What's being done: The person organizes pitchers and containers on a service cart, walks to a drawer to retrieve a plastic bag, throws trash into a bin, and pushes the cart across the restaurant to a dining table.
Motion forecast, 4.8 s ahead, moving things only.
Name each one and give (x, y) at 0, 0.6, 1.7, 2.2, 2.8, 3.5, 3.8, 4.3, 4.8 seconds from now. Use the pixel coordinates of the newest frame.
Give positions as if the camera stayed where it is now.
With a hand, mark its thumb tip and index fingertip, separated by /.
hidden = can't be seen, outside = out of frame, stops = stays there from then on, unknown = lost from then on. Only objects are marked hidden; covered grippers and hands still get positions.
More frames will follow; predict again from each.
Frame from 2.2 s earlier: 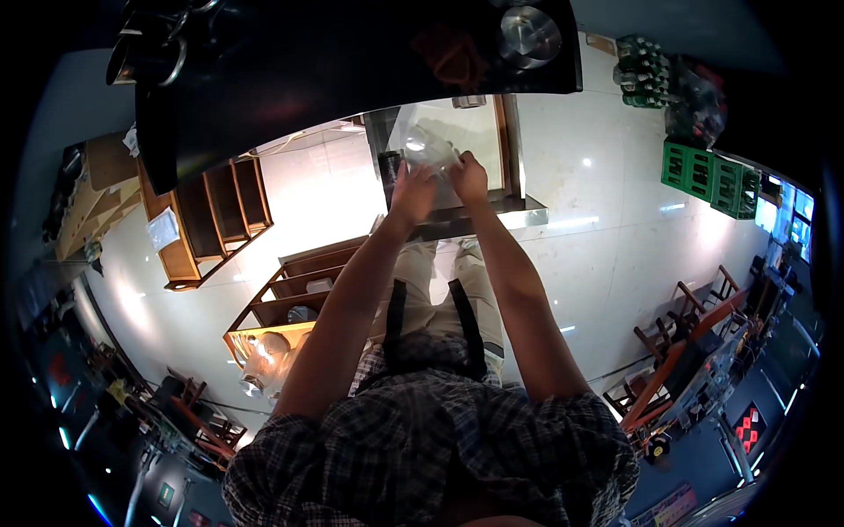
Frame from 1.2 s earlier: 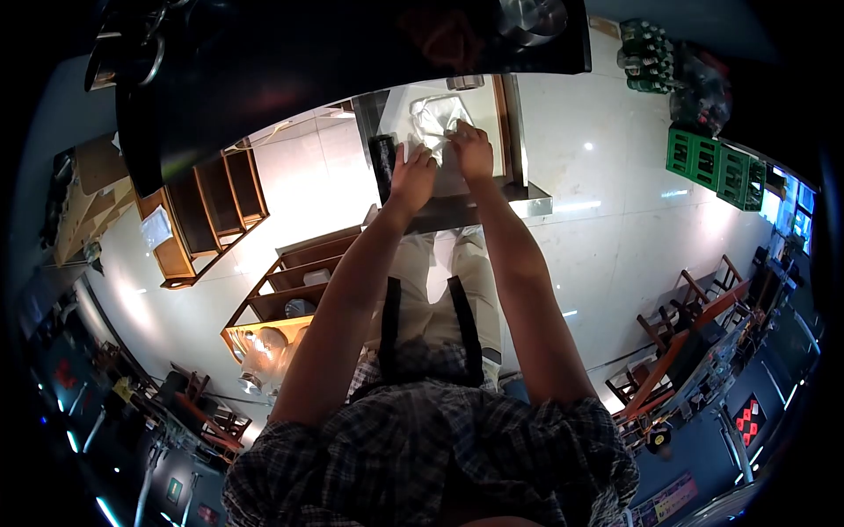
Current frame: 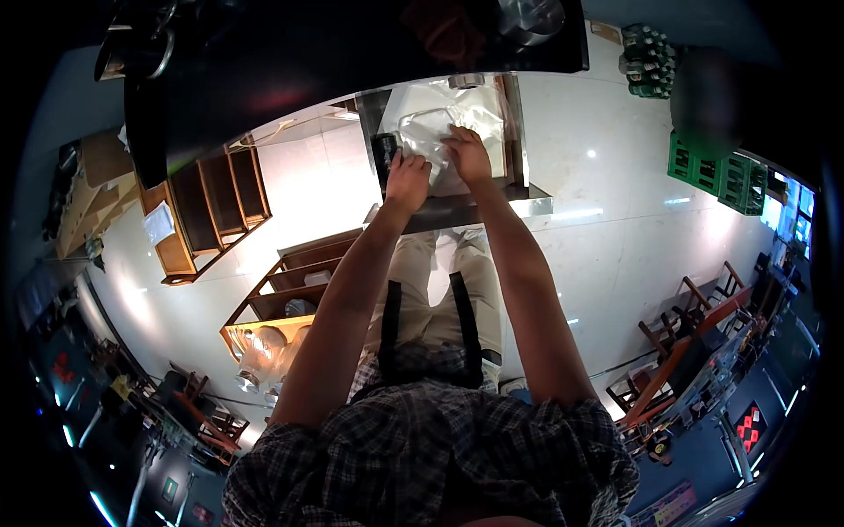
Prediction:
clear plastic glove: (451, 121) (454, 129) (456, 134) (452, 130) (461, 132) (468, 141) (469, 152) (459, 151) (531, 186)
clear pack of plastic gloves: (426, 136) (429, 134) (425, 134) (422, 136) (423, 153) stops
left hand: (424, 176)/(428, 168) (429, 173)/(431, 147) (427, 169)/(441, 148) (427, 166)/(442, 147) (432, 181)/(436, 168) (446, 171)/(456, 156) (443, 175)/(452, 165) (437, 178)/(451, 160) (440, 177)/(445, 154)
right hand: (448, 149)/(443, 137) (454, 149)/(451, 144) (467, 138)/(469, 134) (457, 134)/(462, 102) (481, 111)/(485, 112) (484, 131)/(495, 108) (487, 131)/(504, 120) (486, 147)/(491, 141) (559, 190)/(566, 180)

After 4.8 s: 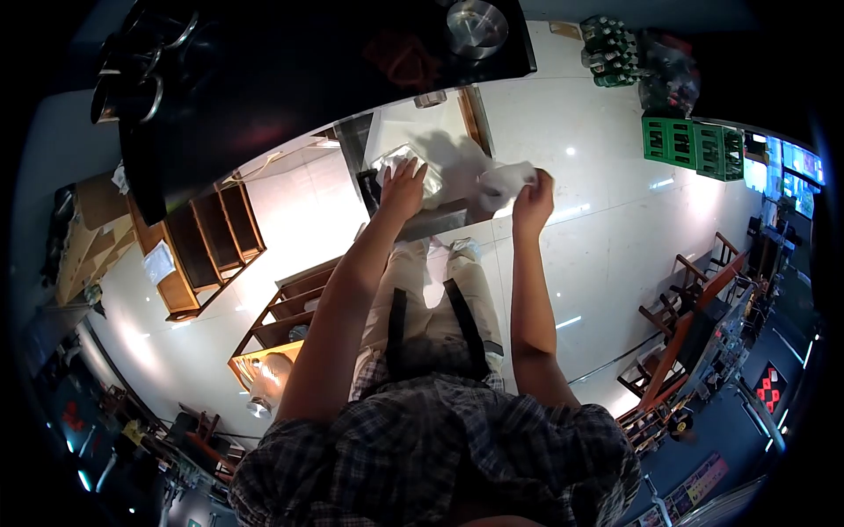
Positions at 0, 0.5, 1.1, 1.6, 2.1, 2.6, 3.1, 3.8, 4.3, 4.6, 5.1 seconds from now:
clear plastic glove: (502, 184) (482, 216) (421, 172) (416, 152) (431, 219) (408, 349) (374, 375) (401, 375) (416, 385) (404, 377) (431, 373)
stainless steel drawer: (422, 163) (427, 167) (409, 123) (391, 111) (510, 253) stops
left hand: (420, 190)/(423, 168) (418, 219)/(428, 196) (384, 185)/(389, 158) (369, 148)/(372, 118) (402, 224)/(400, 212) (385, 362)/(387, 354) (350, 388)/(352, 382) (359, 404)/(353, 395) (395, 386)/(393, 380) (385, 371)/(381, 366) (415, 374)/(415, 372)
right hand: (529, 184)/(533, 174) (470, 245)/(476, 236) (444, 161)/(442, 135) (442, 141)/(440, 122) (427, 220)/(423, 199) (416, 336)/(407, 323) (383, 373)/(370, 358) (413, 349)/(406, 357) (409, 378)/(395, 383) (413, 380)/(396, 378) (429, 371)/(423, 360)

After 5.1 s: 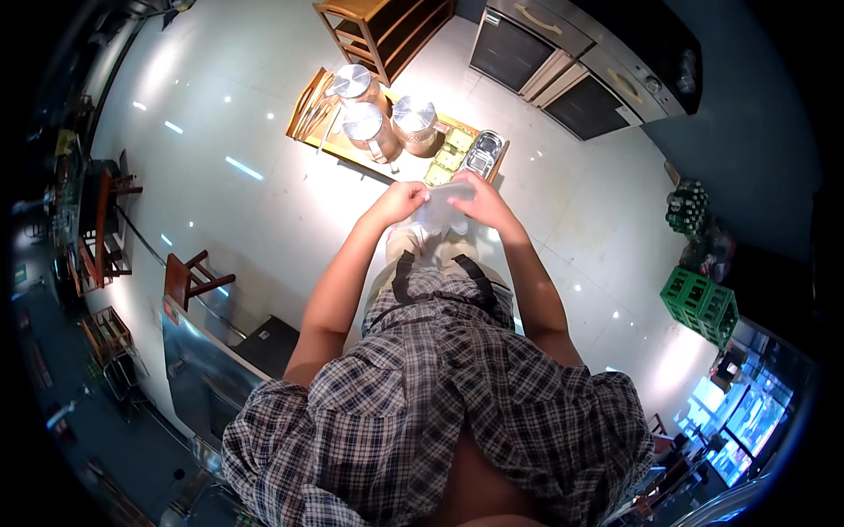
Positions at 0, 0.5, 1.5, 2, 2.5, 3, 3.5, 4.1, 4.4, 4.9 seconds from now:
clear plastic glove: (443, 208) (439, 219) (442, 190) (457, 187) (453, 172) (454, 192) (447, 170) (444, 184) (444, 186) (439, 180)
left hand: (427, 198)/(425, 200) (431, 201)/(438, 198) (439, 178)/(447, 167) (440, 178)/(441, 155) (443, 182)/(445, 164) (447, 189)/(451, 184) (440, 173)/(445, 170) (435, 175)/(440, 171) (437, 174)/(441, 171) (437, 170)/(438, 163)
right hand: (452, 196)/(456, 181) (460, 212)/(455, 201) (444, 181)/(462, 162) (463, 170)/(466, 160) (465, 167)/(463, 159) (459, 177)/(457, 171) (454, 180)/(468, 168) (455, 179)/(448, 182) stops

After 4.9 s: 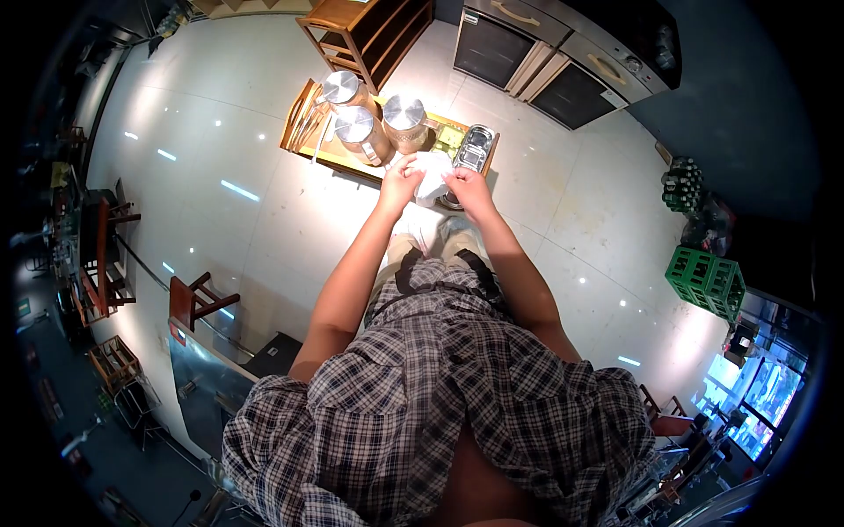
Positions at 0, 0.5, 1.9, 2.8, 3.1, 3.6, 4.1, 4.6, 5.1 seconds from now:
clear plastic glove: (430, 177) (435, 186) (437, 180) hidden hidden hidden hidden (421, 223) (287, 165)
left hand: (426, 167)/(427, 160) (424, 178)/(431, 177) (413, 171)/(422, 149) (455, 213)/(455, 193) (483, 198)/(478, 184) (476, 193)/(475, 190) (473, 198)/(472, 193) (396, 239)/(398, 237) (252, 185)/(254, 166)
right hand: (442, 177)/(441, 180) (446, 180)/(446, 159) (447, 191)/(438, 182) (480, 173)/(472, 163) (483, 175)/(478, 170) (478, 175)/(474, 174) (476, 180)/(476, 179) (431, 209)/(422, 207) (286, 167)/(284, 161)

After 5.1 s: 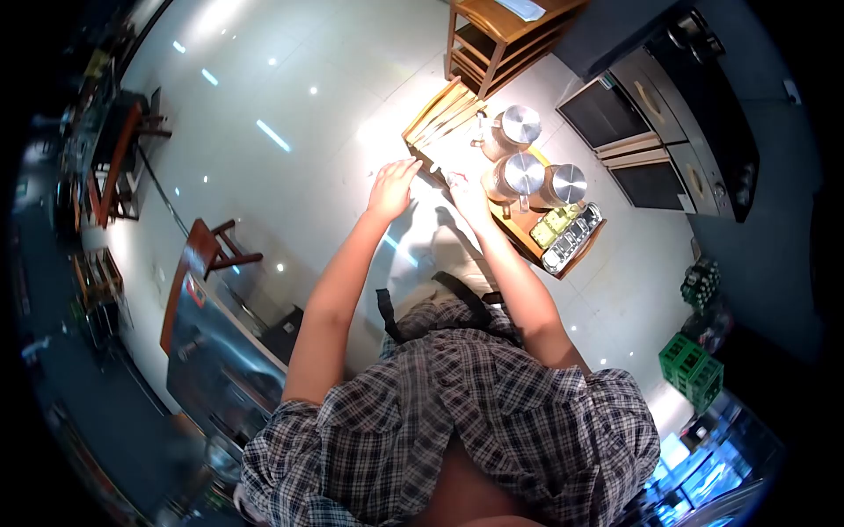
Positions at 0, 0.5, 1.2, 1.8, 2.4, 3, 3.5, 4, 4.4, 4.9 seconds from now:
clear plastic glove: (455, 180) (450, 110) hidden hidden hidden hidden hidden hidden hidden hidden
wooden service cart: (504, 178) (504, 178) (507, 188) (502, 186) (497, 182) (463, 168) (426, 145) (377, 123) (338, 110) (299, 94)
left hand: (403, 184)/(417, 164) (423, 110)/(436, 106) (432, 94)/(442, 104) (444, 93)/(444, 94) (439, 95)/(437, 91) (388, 85)/(387, 84) (350, 66)/(349, 67) (299, 60)/(299, 61) (265, 57)/(266, 59) (236, 53)/(238, 54)
right hand: (454, 182)/(452, 174) (458, 111)/(455, 108) (425, 116)/(425, 120) (426, 112)/(424, 114) (418, 114)/(417, 115) (372, 112)/(372, 113) (333, 92)/(334, 93) (284, 85)/(287, 86) (254, 81)/(254, 81) (225, 74)/(226, 75)

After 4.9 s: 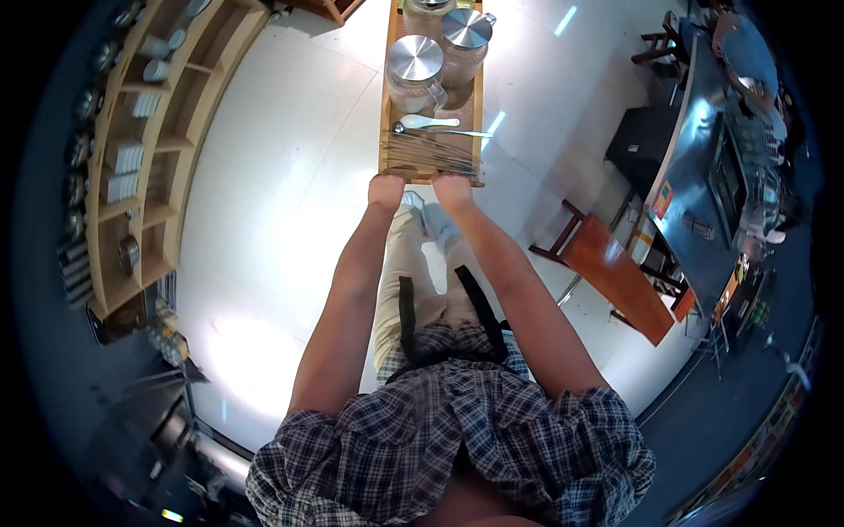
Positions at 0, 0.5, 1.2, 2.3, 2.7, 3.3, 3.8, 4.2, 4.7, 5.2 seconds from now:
clear plastic glove: hidden hidden hidden hidden hidden hidden (445, 415) (452, 410) (454, 404) (452, 399)
wooden service cart: (433, 82) (388, 210) (389, 286) (414, 358) (424, 370) (431, 373) (424, 386) (429, 375) (433, 379) (430, 359)
left hand: (396, 183)/(397, 184) (365, 287)/(368, 286) (373, 345)/(374, 344) (403, 395)/(403, 394) (413, 405)/(414, 403) (423, 410)/(423, 408) (365, 413)/(372, 408) (374, 396)/(387, 391) (389, 358)/(401, 349) (403, 297)/(406, 277)
right hand: (441, 184)/(441, 183) (399, 288)/(400, 286) (402, 345)/(402, 343) (428, 393)/(428, 392) (438, 403)/(438, 402) (447, 406)/(448, 403) (444, 417)/(450, 414) (449, 411)/(459, 410) (452, 406)/(460, 403) (450, 400)/(455, 399)

